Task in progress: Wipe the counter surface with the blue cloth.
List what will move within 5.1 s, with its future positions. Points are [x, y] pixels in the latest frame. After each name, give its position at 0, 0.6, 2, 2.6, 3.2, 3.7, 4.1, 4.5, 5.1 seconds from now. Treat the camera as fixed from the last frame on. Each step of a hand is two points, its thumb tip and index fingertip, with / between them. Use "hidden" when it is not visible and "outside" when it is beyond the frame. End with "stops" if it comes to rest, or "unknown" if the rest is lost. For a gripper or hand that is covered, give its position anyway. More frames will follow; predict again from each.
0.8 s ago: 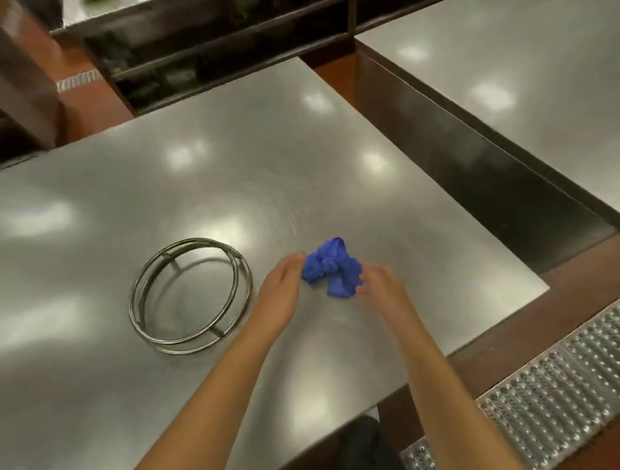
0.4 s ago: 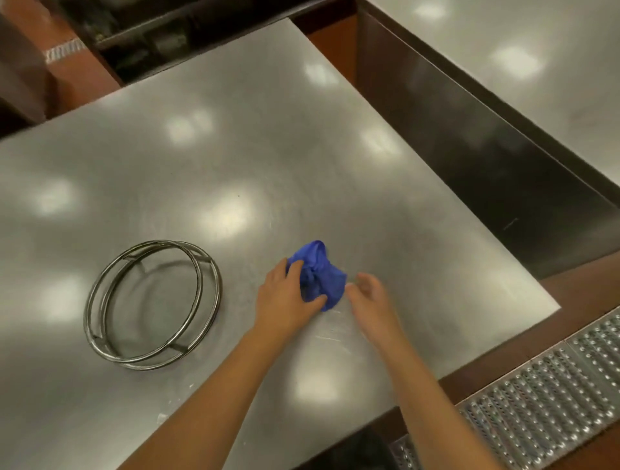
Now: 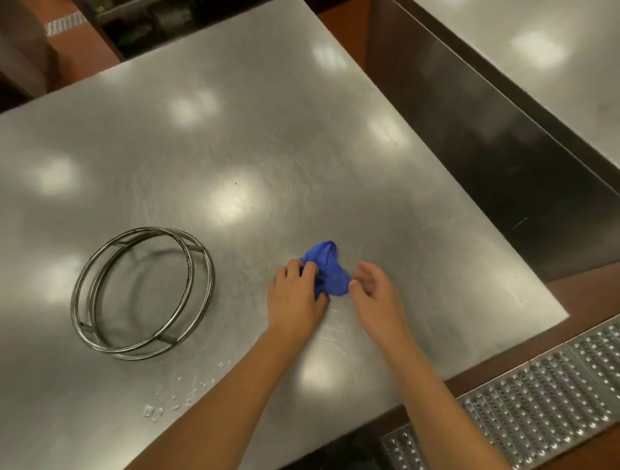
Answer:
bright blue cloth: [325, 269] [353, 312] [296, 338] [130, 420] [67, 464] [209, 397] [254, 385] [188, 431] outside
left hand: [321, 295]/[313, 278] [337, 311]/[343, 305] [176, 371]/[192, 355] outside/[17, 465] outside [90, 460]/[116, 431] [151, 443]/[172, 416] outside/[76, 468] outside
right hand: [351, 283]/[356, 264] [342, 319]/[350, 295] [300, 345]/[303, 320] [129, 426]/[137, 393] [78, 463]/[80, 439] [223, 398]/[221, 375] [266, 391]/[269, 365] [191, 438]/[204, 408] outside

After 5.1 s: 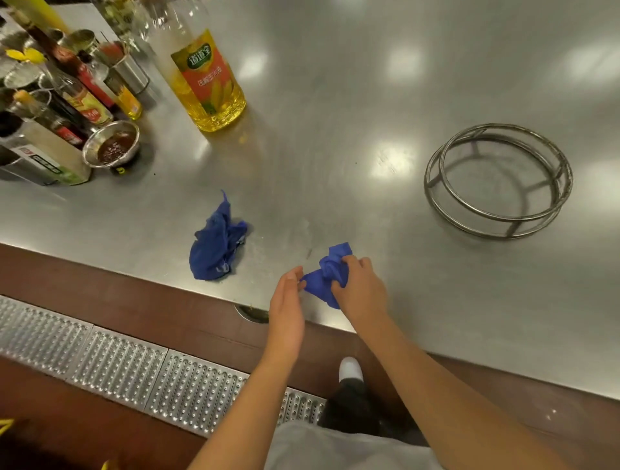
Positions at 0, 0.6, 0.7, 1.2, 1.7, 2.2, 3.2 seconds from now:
bright blue cloth: [328, 275] [418, 274] [455, 279] outside outside [498, 306] [548, 295]
left hand: [289, 275]/[303, 266] [373, 266]/[389, 263] [405, 267]/[420, 264] [582, 286]/[592, 286] [616, 290]/outside [492, 254]/[503, 254] [506, 253]/[513, 253]
right hand: [338, 277]/[345, 263] [437, 281]/[438, 268] [478, 288]/[478, 277] outside outside [505, 319]/[516, 308] [569, 309]/[571, 298]

